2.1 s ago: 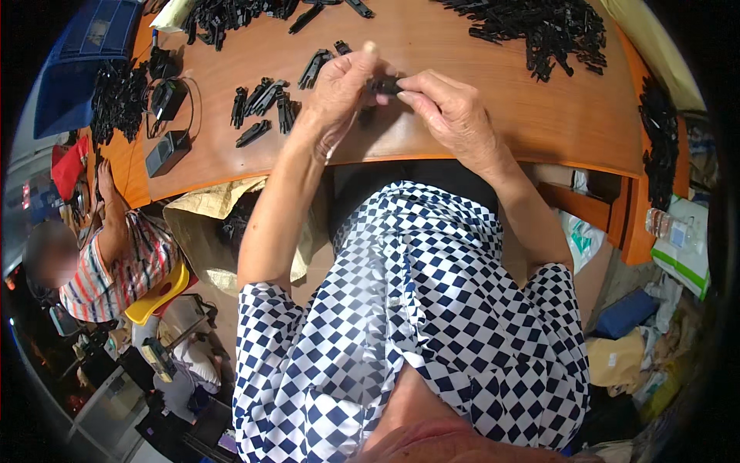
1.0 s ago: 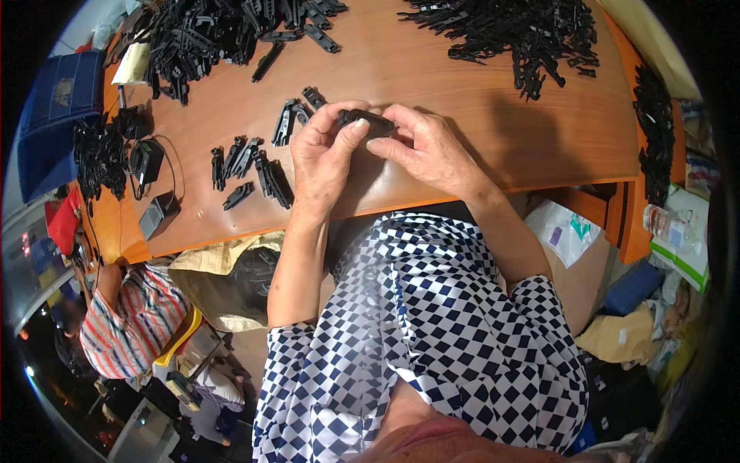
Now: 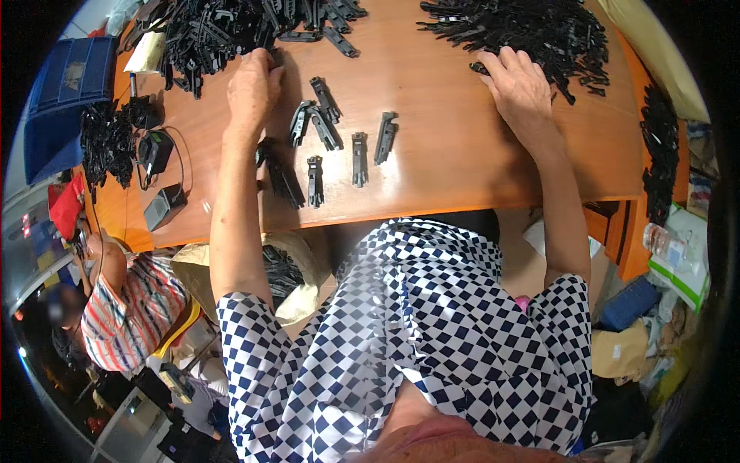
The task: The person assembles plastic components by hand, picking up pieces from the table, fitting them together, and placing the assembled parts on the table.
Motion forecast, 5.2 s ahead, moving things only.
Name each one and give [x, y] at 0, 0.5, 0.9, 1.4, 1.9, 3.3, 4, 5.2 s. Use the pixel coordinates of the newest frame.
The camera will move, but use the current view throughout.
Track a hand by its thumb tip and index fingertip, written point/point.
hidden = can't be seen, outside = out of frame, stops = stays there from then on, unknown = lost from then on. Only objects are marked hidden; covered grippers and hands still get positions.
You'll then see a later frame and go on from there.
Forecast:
black plastic housing: [275, 58] [341, 95] [380, 108] [379, 104] [377, 105] [407, 110] [418, 122] [418, 122]
thin black plastic lever: hidden hidden [450, 47] [399, 105] hidden hidden hidden hidden
left hand: [280, 67]/[268, 63] [336, 89]/[336, 78] [381, 101]/[377, 88] [381, 102]/[377, 83] [389, 105]/[385, 91] [382, 107]/[401, 94] [291, 55]/[292, 39] [365, 93]/[374, 84]
right hand: [488, 75]/[487, 60] [480, 53]/[467, 41] [455, 57]/[452, 36] [397, 103]/[391, 96] [400, 112]/[401, 106] [396, 147]/[411, 110] [498, 72]/[488, 61] [392, 101]/[392, 92]

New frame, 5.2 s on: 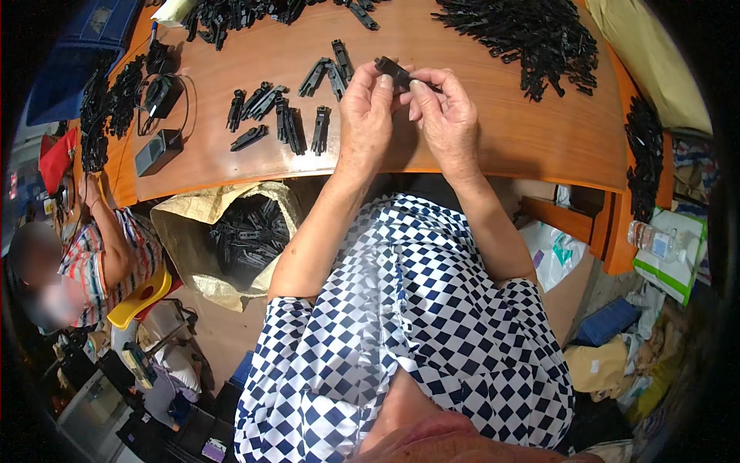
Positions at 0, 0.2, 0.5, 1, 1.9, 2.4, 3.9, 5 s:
black plastic housing: [449, 93] [449, 93] [449, 93] [449, 93] [449, 93] [449, 93] [419, 110] hidden
black plastic housing: [393, 73] [398, 74] [392, 80] [403, 109] [418, 107] [414, 109] hidden hidden
bunch of assembled black clips: [283, 111] [283, 111] [283, 111] [283, 111] [283, 111] [283, 111] [283, 111] [283, 92]
left hand: [388, 74]/[397, 68] [399, 79]/[405, 74] [406, 86]/[402, 73] [410, 113]/[409, 96] [410, 106]/[415, 83] [386, 105]/[410, 87] [243, 131]/[235, 119] [289, 84]/[293, 70]
right hand: [410, 87]/[411, 79] [412, 89]/[411, 80] [411, 96]/[412, 90] [405, 137]/[409, 115] [422, 129]/[432, 120] [410, 139]/[432, 113] [406, 158]/[411, 91] [329, 109]/[305, 73]

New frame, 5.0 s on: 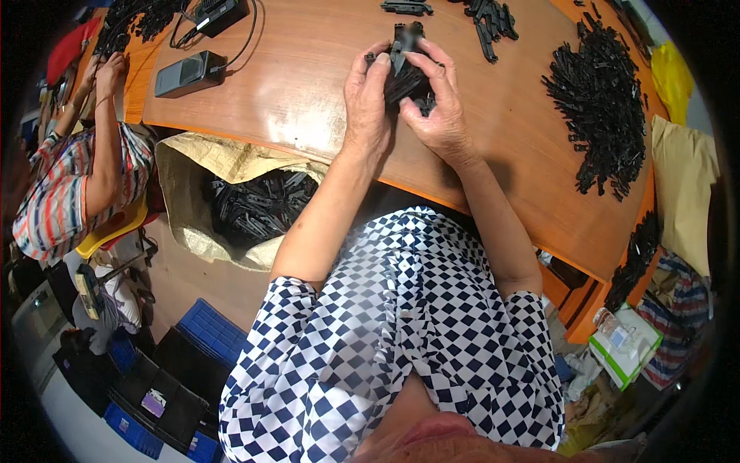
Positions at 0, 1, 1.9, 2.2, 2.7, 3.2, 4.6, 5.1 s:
bunch of assembled black clips: [405, 74] [222, 213] hidden hidden hidden hidden hidden hidden
black plastic clip: [405, 7] [405, 7] [437, 48] [354, 113] hidden hidden hidden hidden
yellow woven sack of parts: [245, 199] [245, 199] [245, 199] [256, 208] [260, 204] [261, 184] stops
left hand: [383, 58]/[388, 45] [210, 229]/[207, 200] [303, 254]/[305, 258] [257, 238]/[270, 224] [282, 229]/[285, 218] [263, 255]/[272, 259] outside [378, 432]/[369, 422]
right hand: [408, 100]/[406, 57] [252, 204]/[211, 197] [461, 44]/[433, 29] [372, 118]/[357, 103] [360, 163]/[355, 149] [379, 164]/[378, 152] [446, 124]/[442, 122] [484, 42]/[511, 23]

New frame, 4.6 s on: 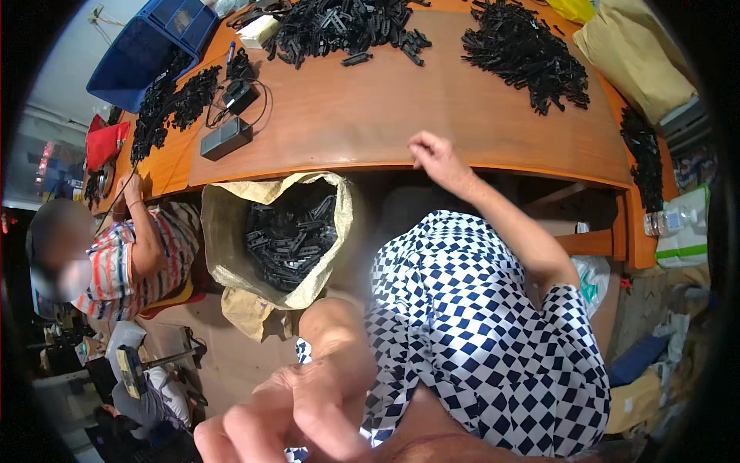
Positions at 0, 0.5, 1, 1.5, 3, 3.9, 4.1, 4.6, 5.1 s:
black plastic housing: [356, 59] [356, 59] [372, 75] [360, 95] hidden hidden hidden hidden hidden
heap of black plastic housings: [376, 29] [376, 29] [376, 29] [376, 29] [395, 56] [418, 90] stops
black plastic housing: hidden hidden hidden hidden hidden hidden hidden [441, 121] [444, 137]
left hand: outside [292, 274]/[291, 277] [370, 82]/[364, 70] [361, 102]/[359, 95] [377, 54]/[366, 40] [402, 92]/[391, 76] [436, 132]/[434, 128] [429, 138]/[431, 132] [441, 138]/[443, 126]
right hand: [418, 147]/[416, 148] [426, 69]/[439, 42] [411, 70]/[416, 49] [408, 73]/[402, 59] [390, 91]/[400, 54] [553, 133]/[552, 122] [560, 144]/[558, 132] [545, 136]/[546, 123] [533, 124]/[535, 120]

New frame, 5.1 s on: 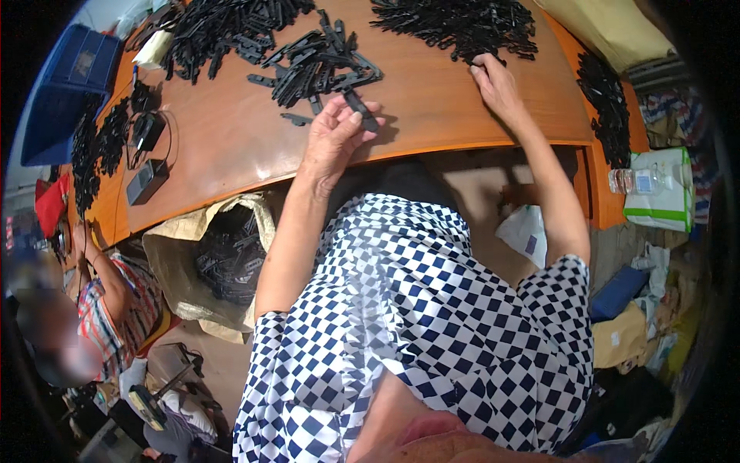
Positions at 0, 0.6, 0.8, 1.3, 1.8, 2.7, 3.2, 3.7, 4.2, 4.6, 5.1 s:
black plastic housing: [362, 111] [346, 119] [349, 119] [339, 134] [334, 149] [333, 162] hidden hidden hidden hidden hidden
thin black plastic lever: [474, 64] [361, 126] hidden hidden hidden hidden hidden hidden hidden hidden hidden
black plastic housing: hidden hidden hidden hidden hidden hidden hidden [281, 125] [325, 116] [319, 124] [325, 144]
thin black plastic lever: hidden hidden hidden hidden hidden hidden hidden [515, 59] [357, 120] [340, 126] hidden
left hand: [358, 113]/[359, 98] [352, 125]/[345, 110] [355, 128]/[349, 114] [348, 134]/[347, 125] [324, 144]/[328, 132] [314, 155]/[332, 152] [291, 135]/[301, 122] [294, 124]/[293, 122] [323, 119]/[329, 106] [321, 126]/[324, 114] [318, 142]/[321, 128]
right hand: [472, 68]/[474, 63] [363, 126]/[356, 120] [363, 127]/[358, 122] [356, 142]/[352, 141] [354, 162]/[363, 134] [340, 183]/[338, 164] [506, 85]/[510, 75] [515, 65]/[511, 47] [342, 122]/[349, 112] [346, 136]/[341, 129] [334, 166]/[341, 140]

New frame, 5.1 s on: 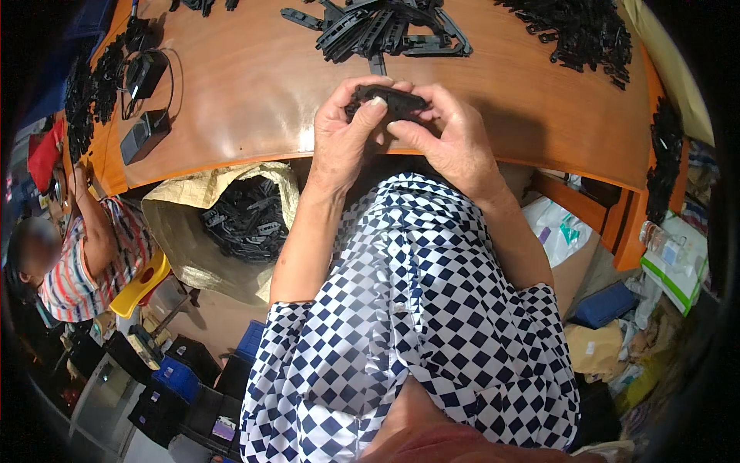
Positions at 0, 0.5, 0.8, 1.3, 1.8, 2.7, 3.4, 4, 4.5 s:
black plastic housing: [387, 102] [387, 120] [381, 135] [358, 146] [366, 147] hidden hidden hidden hidden
black plastic housing: hidden hidden hidden hidden hidden hidden [339, 59] [377, 112] [382, 115]
thin black plastic lever: hidden hidden hidden hidden hidden hidden hidden [419, 114] [400, 117]
left hand: [382, 99]/[386, 82] [379, 118]/[385, 98] [358, 128]/[380, 99] [331, 143]/[358, 125] [340, 134]/[371, 123] [321, 132]/[316, 121] [351, 71]/[349, 59] [352, 106]/[374, 94] [364, 119]/[389, 100]
right hand: [393, 130]/[406, 101] [388, 133]/[397, 118] [384, 149]/[409, 148] [362, 170]/[376, 149] [387, 140]/[376, 171] [498, 139]/[489, 132] [579, 81]/[583, 80] [423, 122]/[424, 112] [408, 131]/[406, 125]

